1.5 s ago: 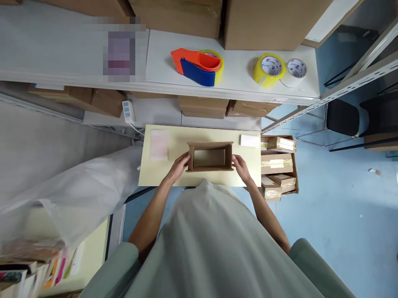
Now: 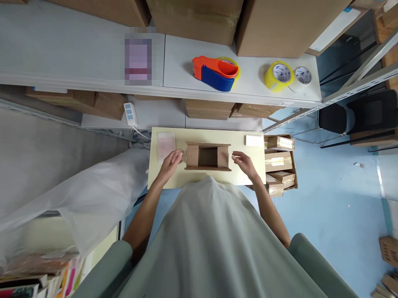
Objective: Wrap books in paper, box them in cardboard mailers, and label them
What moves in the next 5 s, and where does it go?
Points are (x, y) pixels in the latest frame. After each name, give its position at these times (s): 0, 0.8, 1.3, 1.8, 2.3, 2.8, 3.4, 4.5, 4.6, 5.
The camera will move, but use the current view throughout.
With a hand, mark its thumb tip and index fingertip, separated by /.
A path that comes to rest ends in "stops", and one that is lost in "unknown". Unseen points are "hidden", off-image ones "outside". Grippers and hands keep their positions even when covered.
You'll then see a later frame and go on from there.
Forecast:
orange and blue tape dispenser: (216, 73) (216, 73) (216, 73) (216, 73) (216, 73) (216, 73) (214, 73) (194, 141) (192, 145) (179, 161)
left hand: (184, 153)/(184, 151) (193, 159)/(183, 139) (194, 159)/(194, 151) (195, 158)/(195, 156) (195, 158)/(195, 156) (194, 158)/(195, 156) (188, 102)/(194, 90) (139, 144)/(144, 131) (140, 146)/(146, 136) (144, 154)/(154, 156)
right hand: (231, 157)/(231, 154) (225, 157)/(230, 147) (227, 156)/(227, 152) (229, 157)/(230, 154) (229, 157)/(231, 154) (231, 157)/(230, 154) (211, 82)/(218, 68) (185, 155)/(198, 140) (184, 160)/(194, 144) (178, 171)/(192, 155)

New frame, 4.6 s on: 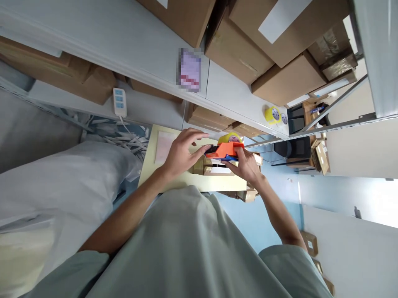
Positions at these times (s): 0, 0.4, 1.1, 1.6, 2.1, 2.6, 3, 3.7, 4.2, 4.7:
small cardboard mailer box: (215, 168) (215, 168) (215, 168) (210, 164) (211, 166) (215, 167) (218, 167) (219, 167) (221, 166) (225, 166)
orange and blue tape dispenser: (226, 151) (220, 162) (232, 170) (224, 169) (224, 172) (230, 172) (239, 169) (230, 167) (231, 168) (255, 169)
left hand: (209, 144)/(209, 138) (205, 151)/(201, 154) (200, 163)/(196, 167) (203, 164)/(202, 165) (208, 174)/(205, 159) (209, 172)/(210, 163) (207, 174)/(209, 164) (216, 167)/(208, 154) (221, 161)/(207, 152) (223, 162)/(211, 154)
right hand: (221, 161)/(229, 150) (216, 170)/(226, 158) (226, 172)/(245, 174) (219, 169)/(233, 169) (217, 173)/(233, 172) (225, 174)/(238, 173) (232, 170)/(245, 170) (229, 168)/(231, 165) (231, 167)/(231, 166) (253, 170)/(259, 172)

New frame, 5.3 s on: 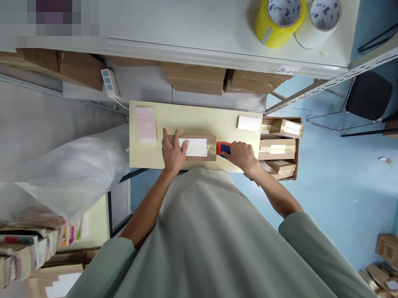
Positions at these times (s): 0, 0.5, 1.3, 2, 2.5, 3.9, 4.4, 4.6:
small cardboard mailer box: (194, 147) (192, 148) (170, 159) (191, 150) (194, 148) (189, 139) (187, 131) (189, 139)
orange and blue tape dispenser: (227, 150) (231, 149) (179, 13) (175, 11) stops
left hand: (188, 141)/(177, 129) (185, 143)/(174, 127) (154, 74)/(159, 52) (168, 143)/(168, 139) (181, 149)/(175, 154) (170, 137)/(170, 129) (154, 134)/(164, 134) (167, 141)/(167, 139)
right hand: (224, 152)/(234, 151) (225, 151)/(235, 152) (181, 33)/(189, 11) (210, 123)/(219, 110) (208, 150)/(217, 147) (210, 140)/(210, 140) (211, 143)/(211, 148) (212, 144)/(212, 152)

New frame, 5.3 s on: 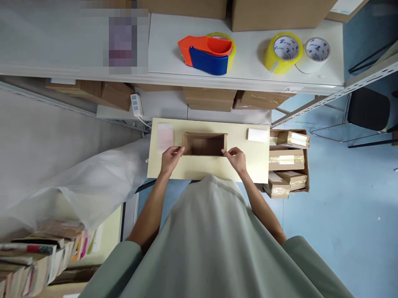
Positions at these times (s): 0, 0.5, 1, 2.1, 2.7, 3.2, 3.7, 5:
small cardboard mailer box: (205, 144) (207, 148) (206, 144) (221, 147) (224, 144) (224, 144) (224, 144) (208, 147)
pink book in white wrapping: (165, 137) (165, 137) (165, 137) (168, 139) (161, 133) (204, 131) (206, 144) (200, 147)
left hand: (185, 147)/(182, 149) (179, 148)/(178, 153) (178, 147)/(177, 150) (164, 144)/(162, 142) (151, 140)/(151, 139) (197, 139)/(188, 128) (200, 142)/(206, 141) (175, 151)/(177, 153)
right hand: (224, 148)/(229, 155) (234, 149)/(235, 156) (237, 146)/(239, 149) (188, 152)/(195, 157) (169, 141)/(178, 139) (208, 140)/(210, 138) (216, 142)/(210, 139) (223, 146)/(222, 138)

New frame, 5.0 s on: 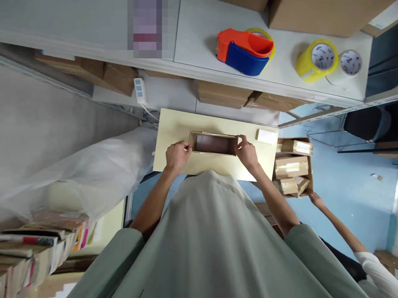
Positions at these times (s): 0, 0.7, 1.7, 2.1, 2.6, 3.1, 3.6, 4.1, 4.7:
small cardboard mailer box: (214, 143) (197, 147) (196, 148) (198, 149) (199, 149) (210, 146) (213, 146) (208, 145) (208, 145)
orange and blue tape dispenser: (246, 51) (246, 51) (246, 51) (246, 51) (246, 51) (246, 51) (246, 51) (240, 51) (214, 103)
left hand: (189, 147)/(190, 148) (177, 161)/(177, 156) (176, 156)/(175, 152) (176, 154)/(176, 152) (179, 152)/(178, 147) (190, 148)/(189, 141) (194, 146)/(194, 135) (197, 89)/(200, 72) (174, 118)/(180, 107)
right hand: (237, 145)/(237, 138) (208, 133)/(209, 133) (209, 144)/(207, 140) (213, 147)/(212, 144) (215, 147)/(215, 145) (227, 146)/(227, 144) (229, 145)/(229, 142) (241, 54)/(250, 39) (209, 117)/(222, 102)

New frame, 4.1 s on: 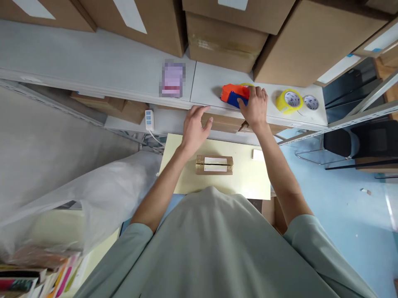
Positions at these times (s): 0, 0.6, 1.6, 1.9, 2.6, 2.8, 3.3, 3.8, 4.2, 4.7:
orange and blue tape dispenser: (237, 95) (221, 129) (181, 163) (182, 164) (196, 177) (205, 177) (201, 164) (196, 163) (200, 167) (220, 169)
left hand: (209, 119)/(211, 109) (192, 140)/(196, 132) (162, 166)/(161, 161) (163, 167)/(164, 162) (178, 169)/(185, 171) (181, 167)/(187, 169) (194, 161)/(193, 164) (199, 163)/(201, 162) (203, 172)/(203, 157) (207, 172)/(208, 163)
right hand: (238, 97)/(243, 88) (217, 139)/(226, 128) (185, 178)/(196, 162) (186, 179)/(196, 164) (192, 181)/(207, 178) (200, 180)/(217, 180) (195, 166)/(214, 167) (190, 165)/(208, 165) (192, 170)/(211, 169) (214, 171)/(231, 172)

